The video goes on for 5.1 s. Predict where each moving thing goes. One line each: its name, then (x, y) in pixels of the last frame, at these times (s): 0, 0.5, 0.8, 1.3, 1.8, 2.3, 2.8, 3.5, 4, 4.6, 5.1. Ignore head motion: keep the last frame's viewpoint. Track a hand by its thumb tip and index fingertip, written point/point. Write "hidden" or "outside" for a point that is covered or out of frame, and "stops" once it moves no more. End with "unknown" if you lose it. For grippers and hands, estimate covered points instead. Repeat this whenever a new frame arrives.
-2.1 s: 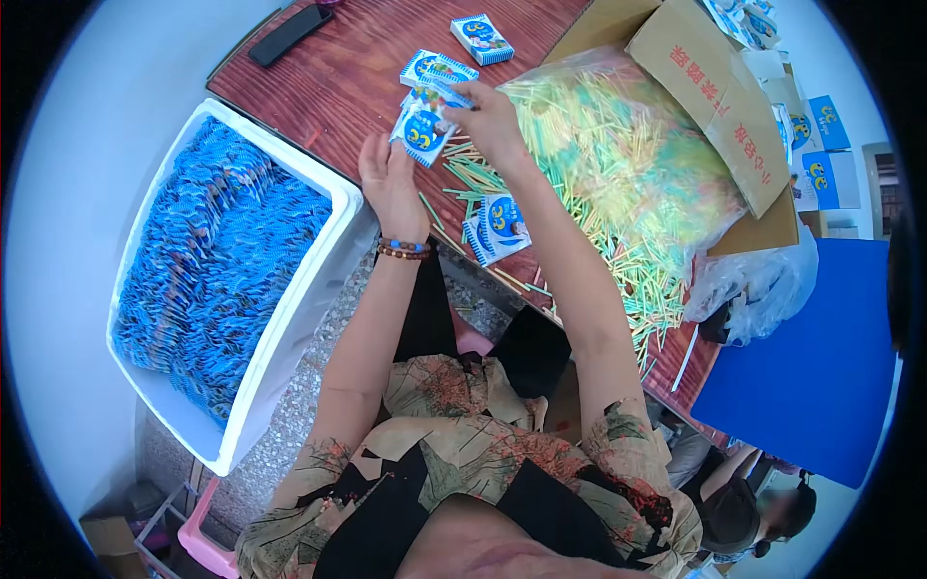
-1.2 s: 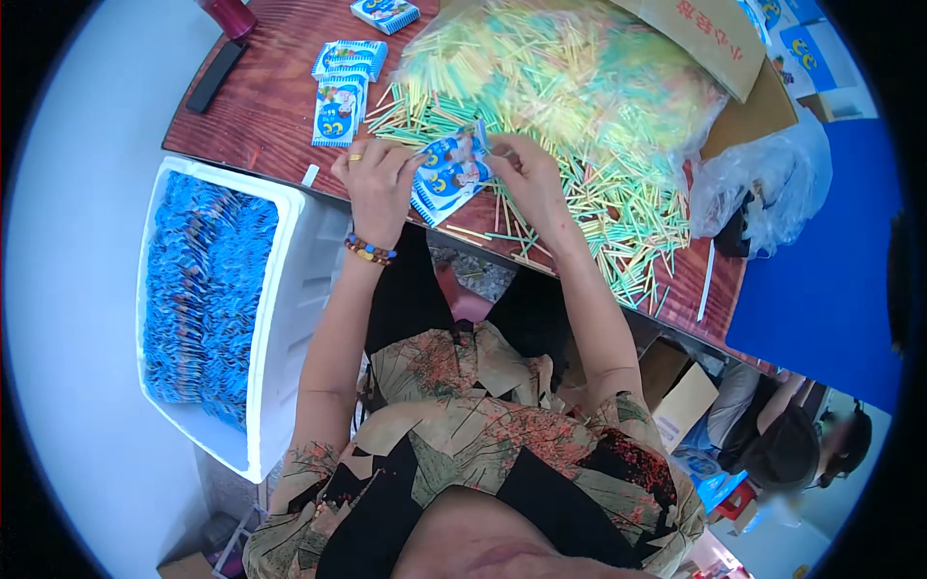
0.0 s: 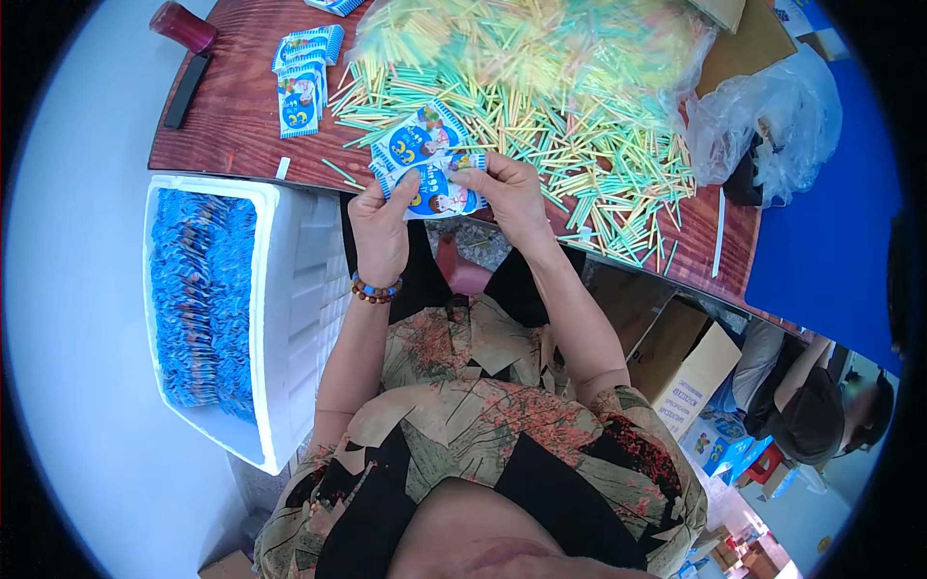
blue candy packet: (436, 188) (436, 190) (448, 182) (463, 189) (457, 187) (454, 184) (449, 184) (479, 152) (490, 142) (475, 138) (461, 131)
bunch of colorful candy sticks: hidden hidden hidden hidden hidden (581, 135) (599, 113) (604, 98) (599, 112) (545, 120) (498, 105)
left hand: (411, 178)/(413, 165) (403, 175)/(413, 168) (399, 171)/(420, 165) (415, 178)/(428, 175) (411, 175)/(425, 170) (404, 176)/(419, 167) (401, 174)/(417, 168) (434, 143)/(453, 146) (442, 138)/(461, 140) (434, 134)/(444, 126) (425, 125)/(438, 119)
right hand: (456, 179)/(453, 173) (462, 181)/(459, 190) (493, 190)/(491, 167) (601, 209)/(595, 174) (580, 182)/(571, 168) (583, 157)/(582, 139) (579, 120)/(564, 118) (601, 86)/(587, 80) (587, 101)/(573, 89) (539, 116)/(540, 88) (510, 102)/(494, 78)

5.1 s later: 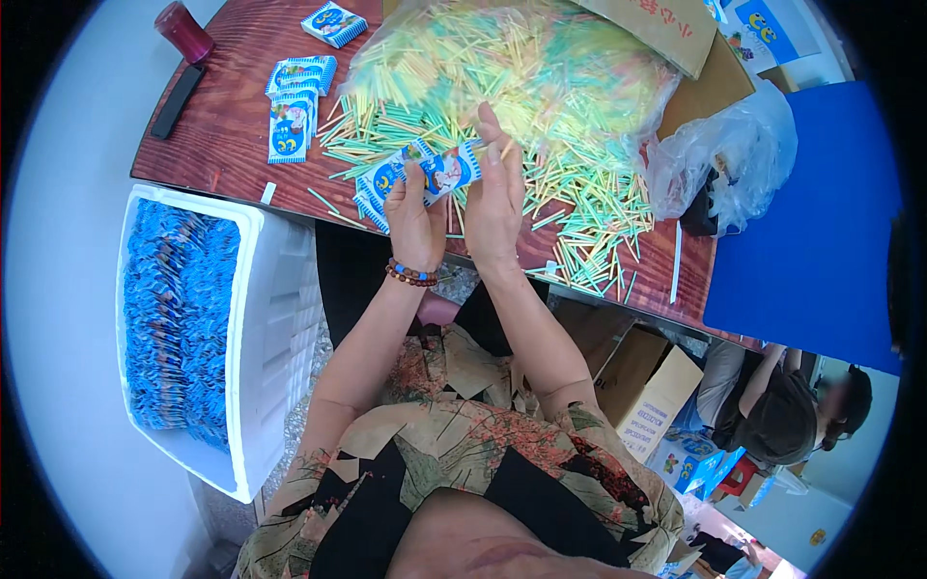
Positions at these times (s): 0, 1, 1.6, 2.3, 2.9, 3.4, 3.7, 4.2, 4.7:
blue candy packet: (445, 171) (410, 126) (288, 135) (293, 147) stops
blue candy packet: (394, 174) (394, 174) (394, 174) (402, 166) (388, 175) (402, 207) stops
left hand: (410, 163)/(423, 158) (411, 141)/(413, 123) (301, 172)/(261, 173) (376, 175)/(362, 167) (376, 171)/(373, 161) (386, 197)/(391, 189) (380, 200)/(389, 194) (368, 201)/(381, 191) (372, 200)/(381, 189)
right hand: (493, 147)/(479, 123) (435, 125)/(428, 117) (295, 115)/(303, 99) (455, 160)/(455, 152) (417, 171)/(413, 172) (430, 200)/(438, 210) (440, 210)/(438, 215) (487, 148)/(508, 139) (501, 153)/(509, 146)

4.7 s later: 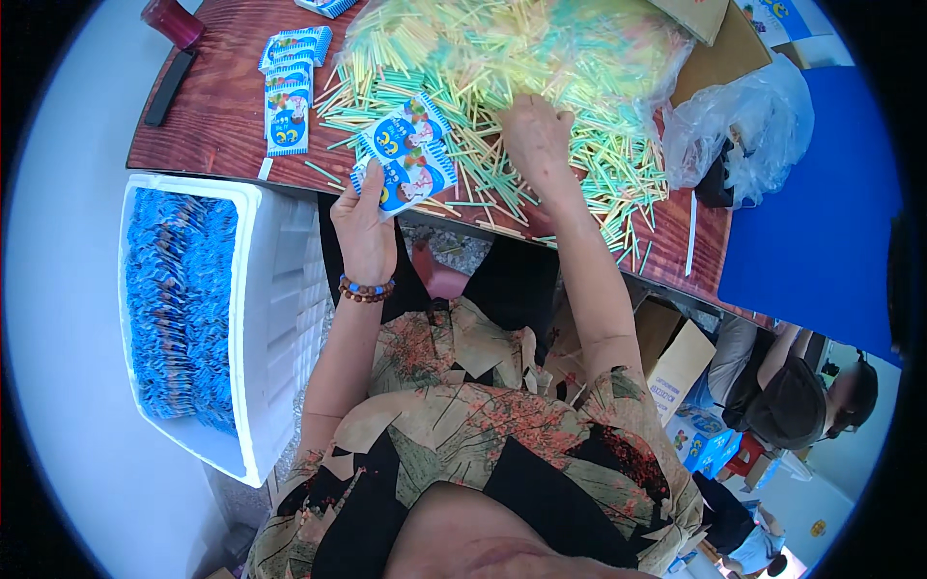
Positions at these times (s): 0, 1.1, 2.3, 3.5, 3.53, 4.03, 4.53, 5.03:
blue candy packet: (407, 178) (463, 159) (486, 148) (281, 124) stops
blue candy packet: (404, 130) (404, 130) (404, 130) (404, 130) (404, 130) (403, 127) (408, 115) (421, 158)
bunch of colorful candy sticks: hidden (596, 117) (530, 133) hidden hidden hidden hidden hidden
left hand: (372, 169)/(381, 156) (414, 145)/(428, 139) (440, 135)/(462, 128) (286, 154)/(248, 160) (289, 155)/(250, 160) (386, 135)/(366, 131) (386, 129)/(384, 113) (399, 154)/(402, 146)
right hand: (508, 118)/(516, 110) (598, 107)/(579, 101) (534, 121)/(513, 101) (301, 101)/(302, 91) (301, 100)/(303, 89) (446, 134)/(450, 125) (434, 109)/(432, 101) (444, 156)/(440, 152)

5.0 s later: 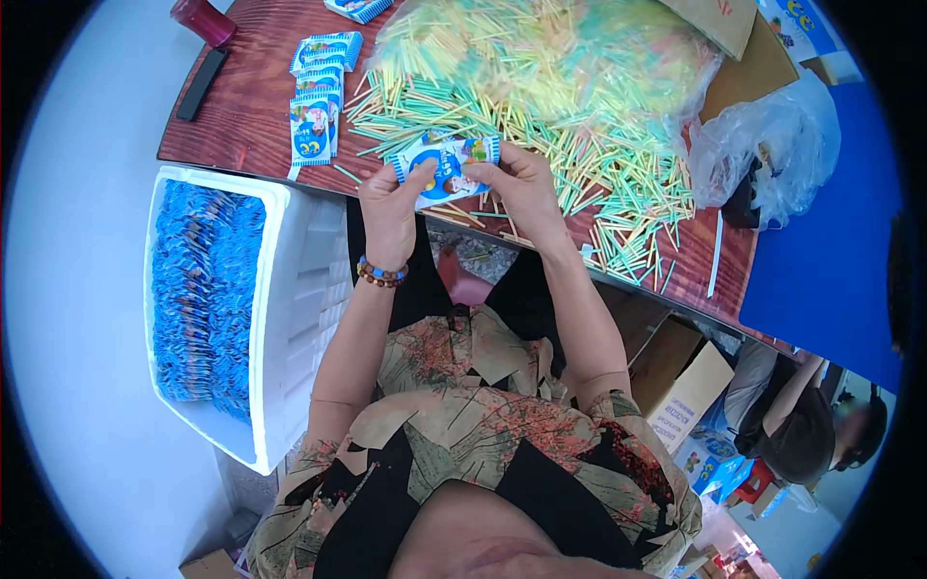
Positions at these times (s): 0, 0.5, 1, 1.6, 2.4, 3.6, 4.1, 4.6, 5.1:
blue candy packet: (448, 168) (447, 189) (465, 194) (415, 184) (410, 177) (512, 98) (464, 102) (468, 137) (464, 126)
bunch of colorful candy sticks: hidden hidden hidden hidden (504, 105) (524, 141) (555, 136) (550, 113) (497, 104)
left hand: (426, 163)/(430, 155) (423, 171)/(435, 172) (426, 175)/(443, 176) (371, 179)/(395, 178) (373, 172)/(394, 172) (478, 89)/(497, 87) (428, 114)/(463, 110) (425, 124)/(452, 124) (428, 122)/(451, 109)
right hand: (470, 167)/(466, 162) (479, 180)/(476, 180) (469, 232)/(468, 201) (477, 125)/(490, 112) (503, 113)/(515, 108) (513, 152)/(513, 165) (530, 129)/(504, 134) (537, 101)/(513, 87) (518, 99)/(497, 65)

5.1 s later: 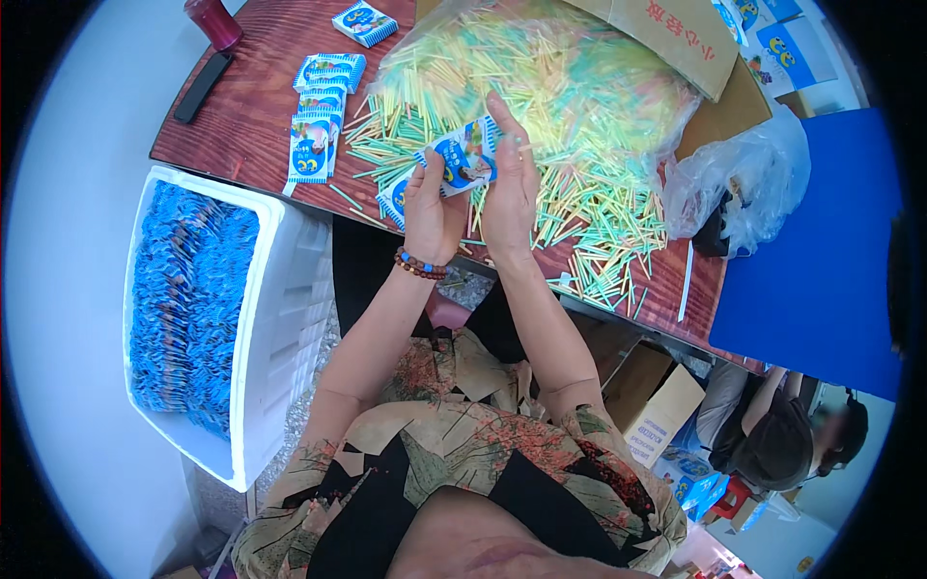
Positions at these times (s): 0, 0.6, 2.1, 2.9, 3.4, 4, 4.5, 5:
blue candy packet: (462, 158) (433, 144) (306, 163) stops
blue candy packet: (398, 195) hidden (421, 185) (414, 173) (428, 206) (434, 207) (465, 235) (464, 226)
left hand: (427, 151)/(449, 141) (416, 150)/(426, 131) (402, 182)/(392, 177) (402, 171)/(404, 162) (411, 198)/(415, 189) (403, 196)/(416, 194) (434, 206)/(450, 207) (429, 209)/(445, 211)
right hand: (517, 137)/(499, 103) (536, 106)/(512, 77) (451, 181)/(454, 170) (444, 174)/(444, 174) (456, 201)/(466, 213) (475, 230)/(476, 202) (473, 263)/(460, 245) (562, 181)/(586, 190)

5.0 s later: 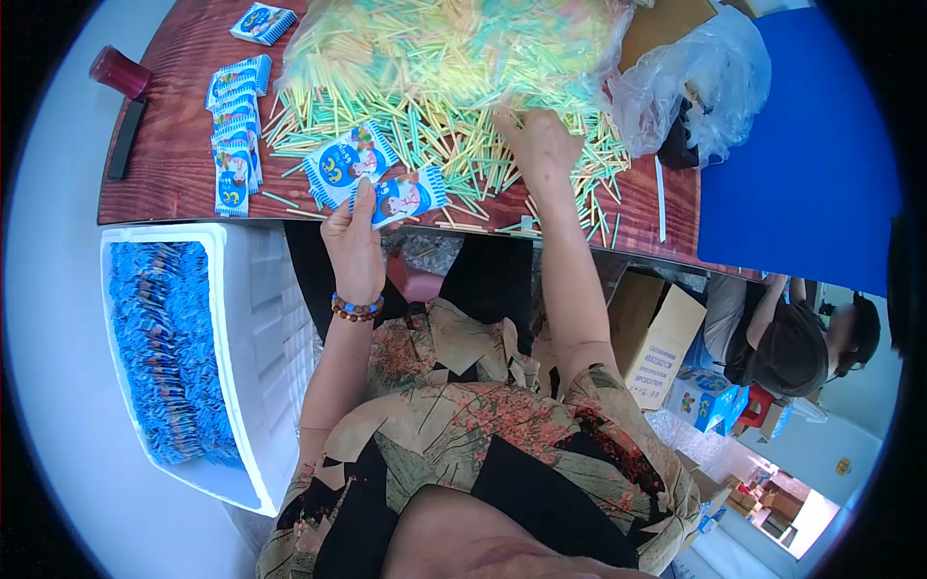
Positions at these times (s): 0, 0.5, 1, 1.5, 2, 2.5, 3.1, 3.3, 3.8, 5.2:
blue candy packet: (403, 195) (394, 196) (395, 192) (402, 167) (420, 150) (423, 143) (426, 127) (421, 121) (419, 119) (296, 139)
bunch of colorful candy sticks: hidden hidden (508, 121) (514, 111) (540, 101) (502, 111) (489, 92) (475, 100) hidden hidden
left hand: (360, 188)/(378, 185) (355, 189)/(370, 185) (352, 185)/(368, 182) (363, 166)/(382, 166) (379, 149)/(401, 152) (388, 138)/(403, 131) (388, 125)/(414, 112) (383, 122)/(406, 109) (394, 113)/(414, 103) (287, 148)/(287, 137)
right hand: (500, 121)/(529, 125) (505, 118)/(528, 116) (515, 133)/(521, 129) (505, 99)/(490, 98) (528, 88)/(503, 87) (479, 101)/(454, 81) (465, 84)/(437, 57) (457, 86)/(435, 58) (448, 89)/(434, 59) (304, 112)/(310, 107)

